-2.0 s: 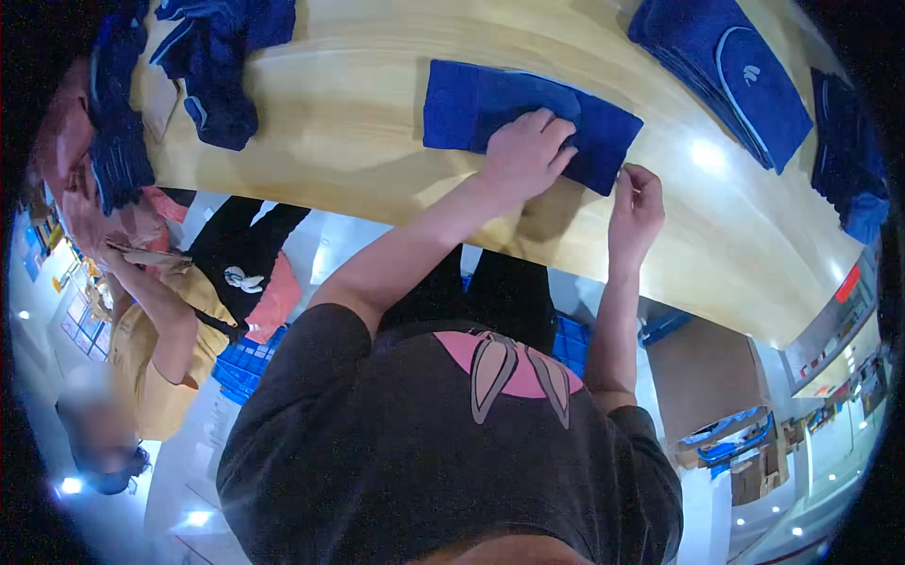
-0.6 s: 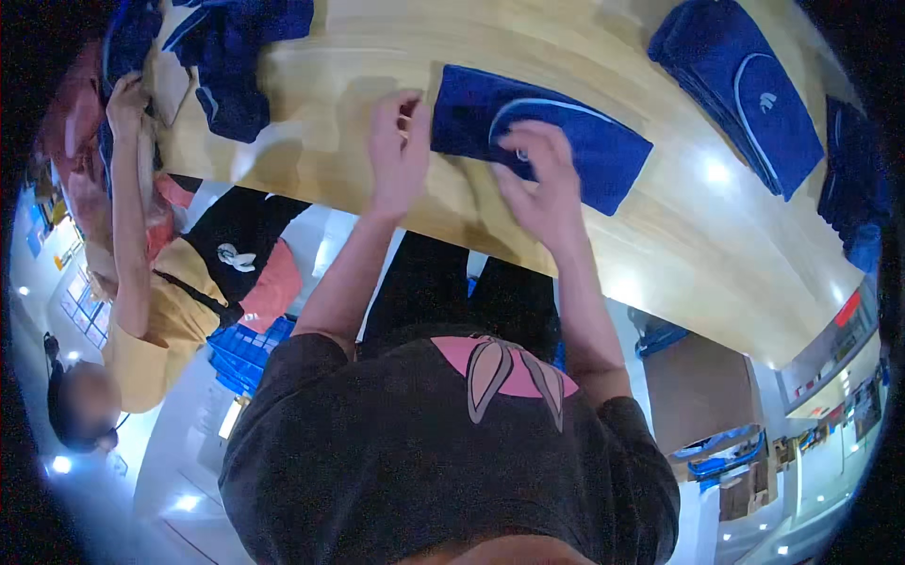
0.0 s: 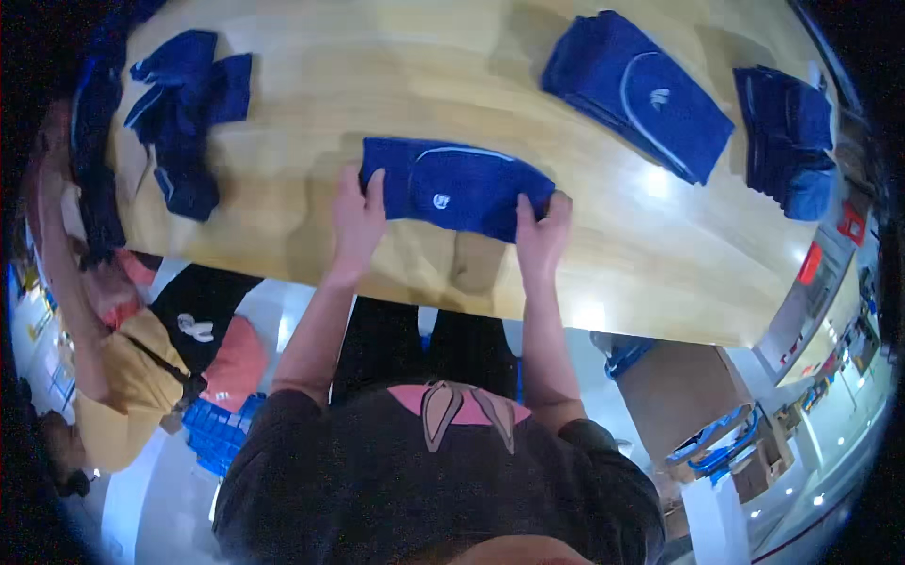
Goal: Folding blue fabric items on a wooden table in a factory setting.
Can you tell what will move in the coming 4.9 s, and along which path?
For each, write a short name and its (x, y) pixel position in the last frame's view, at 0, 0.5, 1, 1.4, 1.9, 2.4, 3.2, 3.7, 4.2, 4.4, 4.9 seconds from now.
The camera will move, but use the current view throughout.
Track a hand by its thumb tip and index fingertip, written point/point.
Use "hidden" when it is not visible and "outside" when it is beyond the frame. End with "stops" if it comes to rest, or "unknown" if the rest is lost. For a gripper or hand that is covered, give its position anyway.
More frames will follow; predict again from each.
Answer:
navy fabric wrap with white round logo: (455, 186) (667, 84) (687, 93) stops
navy fabric wrap with round logo and light blue end: hidden hidden hidden (168, 124) (400, 131) (476, 142) (449, 138) (389, 139) (401, 167) (374, 168) (391, 163)
left hand: (382, 175)/(374, 177) (567, 17)/outside (414, 63)/(401, 45) (210, 90)/(191, 97) (365, 197)/(363, 161) (418, 158)/(413, 121) (384, 144)/(378, 114) (458, 161)/(448, 163) (386, 213)/(394, 203) (241, 195)/(259, 166) (206, 151)/(220, 135)
right hand: (531, 199)/(546, 197) (748, 156)/(758, 159) (671, 112)/(700, 84) (616, 123)/(627, 101) (474, 169)/(478, 157) (545, 144)/(548, 131) (562, 172)/(570, 164) (467, 176)/(475, 165) (486, 198)/(488, 177) (620, 238)/(612, 209) (645, 243)/(640, 227)

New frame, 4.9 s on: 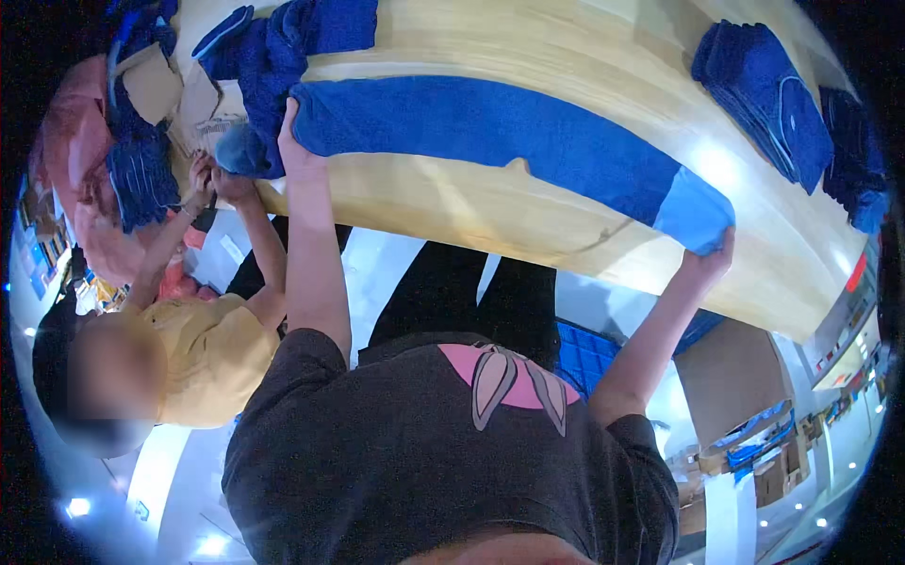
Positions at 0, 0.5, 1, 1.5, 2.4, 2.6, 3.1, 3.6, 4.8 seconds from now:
navy fabric wrap with round logo and light blue end: (516, 127) (576, 148) (514, 123) (504, 124) (820, 115) (785, 101) (754, 76) (759, 86) (759, 86)
navy fabric wrap with white round logo: (283, 49) (283, 49) (283, 49) (283, 49) (283, 49) (283, 49) (283, 49) (276, 62) (466, 109)
left hand: (293, 104)/(310, 88) (502, 148)/(501, 138) (447, 106)/(445, 78) (419, 104)/(404, 92) (758, 44)/(745, 2) (743, 49)/(734, 14) (757, 78)/(759, 31) (278, 52)/(262, 44) (377, 64)/(401, 70)
right hand: (726, 228)/(721, 212) (734, 231)/(724, 208) (492, 141)/(501, 146) (461, 140)/(471, 115) (842, 173)/(846, 177) (807, 138)/(819, 142) (778, 103)/(795, 98) (628, 154)/(627, 136) (553, 161)/(545, 142)

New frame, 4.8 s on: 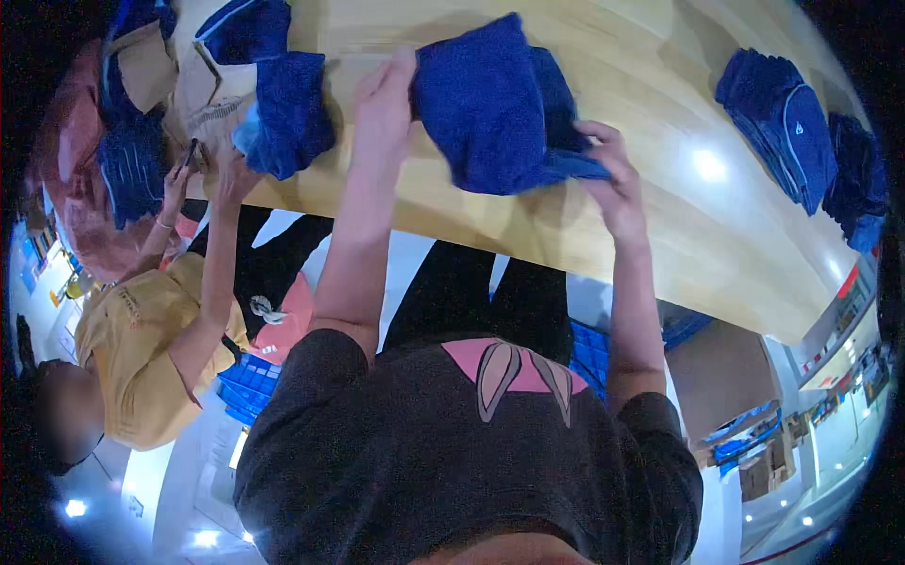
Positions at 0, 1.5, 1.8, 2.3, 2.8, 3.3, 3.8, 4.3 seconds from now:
navy fabric wrap with white round logo: (495, 110) (573, 141) (572, 145) (574, 126) (566, 124) (566, 120) (558, 123) (555, 116)
left hand: (407, 56)/(430, 64) (471, 150)/(488, 114) (515, 135)/(536, 113) (487, 94)/(492, 74) (475, 137)/(483, 118) (475, 145)/(480, 132) (495, 105)/(487, 90) (574, 116)/(589, 106)
right hand: (580, 171)/(573, 151) (663, 202)/(664, 169) (641, 164)/(639, 146) (624, 143)/(633, 141) (579, 143)/(589, 144) (617, 134)/(614, 145) (588, 168)/(596, 180) (624, 101)/(621, 92)

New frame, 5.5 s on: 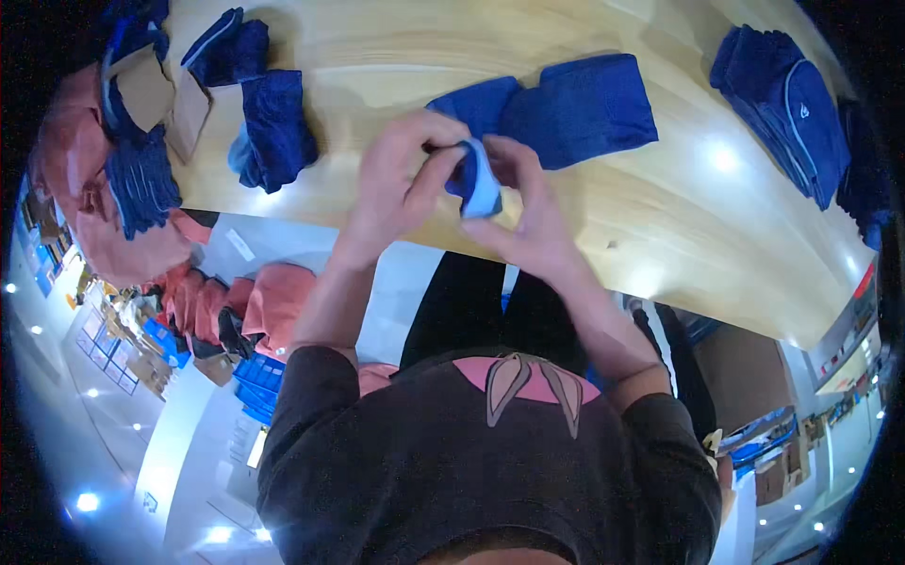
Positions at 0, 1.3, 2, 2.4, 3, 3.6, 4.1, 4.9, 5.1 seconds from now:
navy fabric wrap with white round logo: (530, 124) (529, 110) (831, 134) (807, 118) (790, 103) stops
navy fabric wrap with feather logo and light blue end: (274, 130) (274, 130) (274, 130) (274, 130) (253, 142) (453, 133) (490, 128) (488, 108) (491, 110)
left hand: (450, 153)/(452, 135) (439, 123)/(398, 104) (779, 48)/(764, 28) (766, 87)/(760, 41) (283, 94)/(247, 104) (437, 187)/(426, 173) (478, 140)/(464, 119) (302, 126)/(317, 117) (296, 127)/(308, 119)
right hand: (483, 201)/(495, 144) (601, 106)/(630, 81) (860, 205)/(861, 210) (828, 150)/(854, 148) (734, 145)/(744, 129) (529, 116)/(532, 90) (506, 129)/(498, 101) (684, 164)/(699, 167) (701, 160)/(699, 158)

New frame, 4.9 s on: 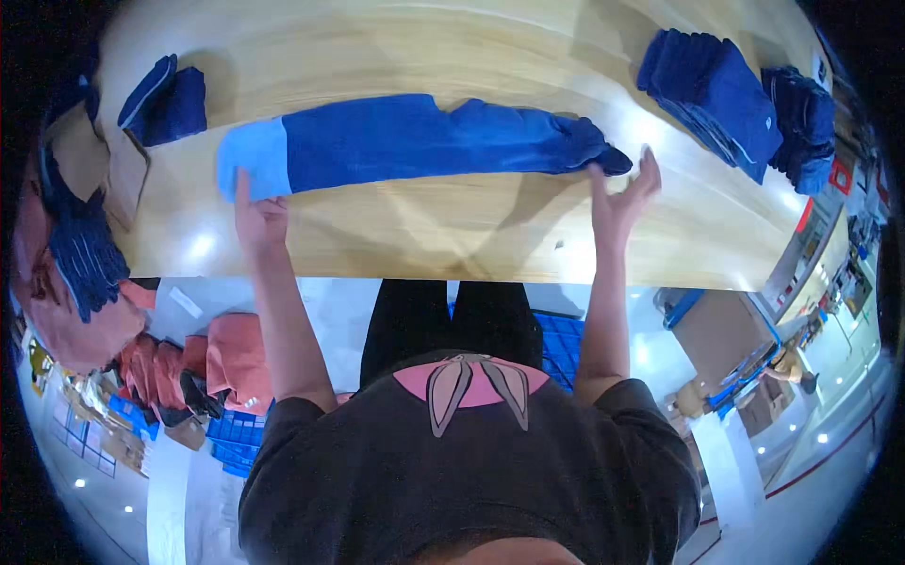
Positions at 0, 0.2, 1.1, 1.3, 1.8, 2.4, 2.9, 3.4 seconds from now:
navy fabric wrap with feather logo and light blue end: (431, 138) (434, 139) (389, 140) (409, 140) (392, 130) (766, 135) (707, 89) (701, 145)
stack of folded navy fabric wraps: (710, 106) (710, 106) (710, 106) (710, 106) (710, 106) (710, 106) (710, 106) (705, 157)
left hand: (242, 176)/(256, 164) (235, 177)/(246, 167) (291, 179)/(266, 163) (430, 170)/(428, 128) (305, 141)/(285, 135) (738, 80)/(728, 53) outside/(641, 10) (666, 101)/(644, 93)
right hand: (618, 163)/(632, 163) (632, 157)/(630, 154) (422, 168)/(426, 137) (499, 168)/(496, 152) (467, 135)/(490, 126) (802, 199)/(807, 196) (767, 157)/(752, 143) (738, 202)/(727, 180)

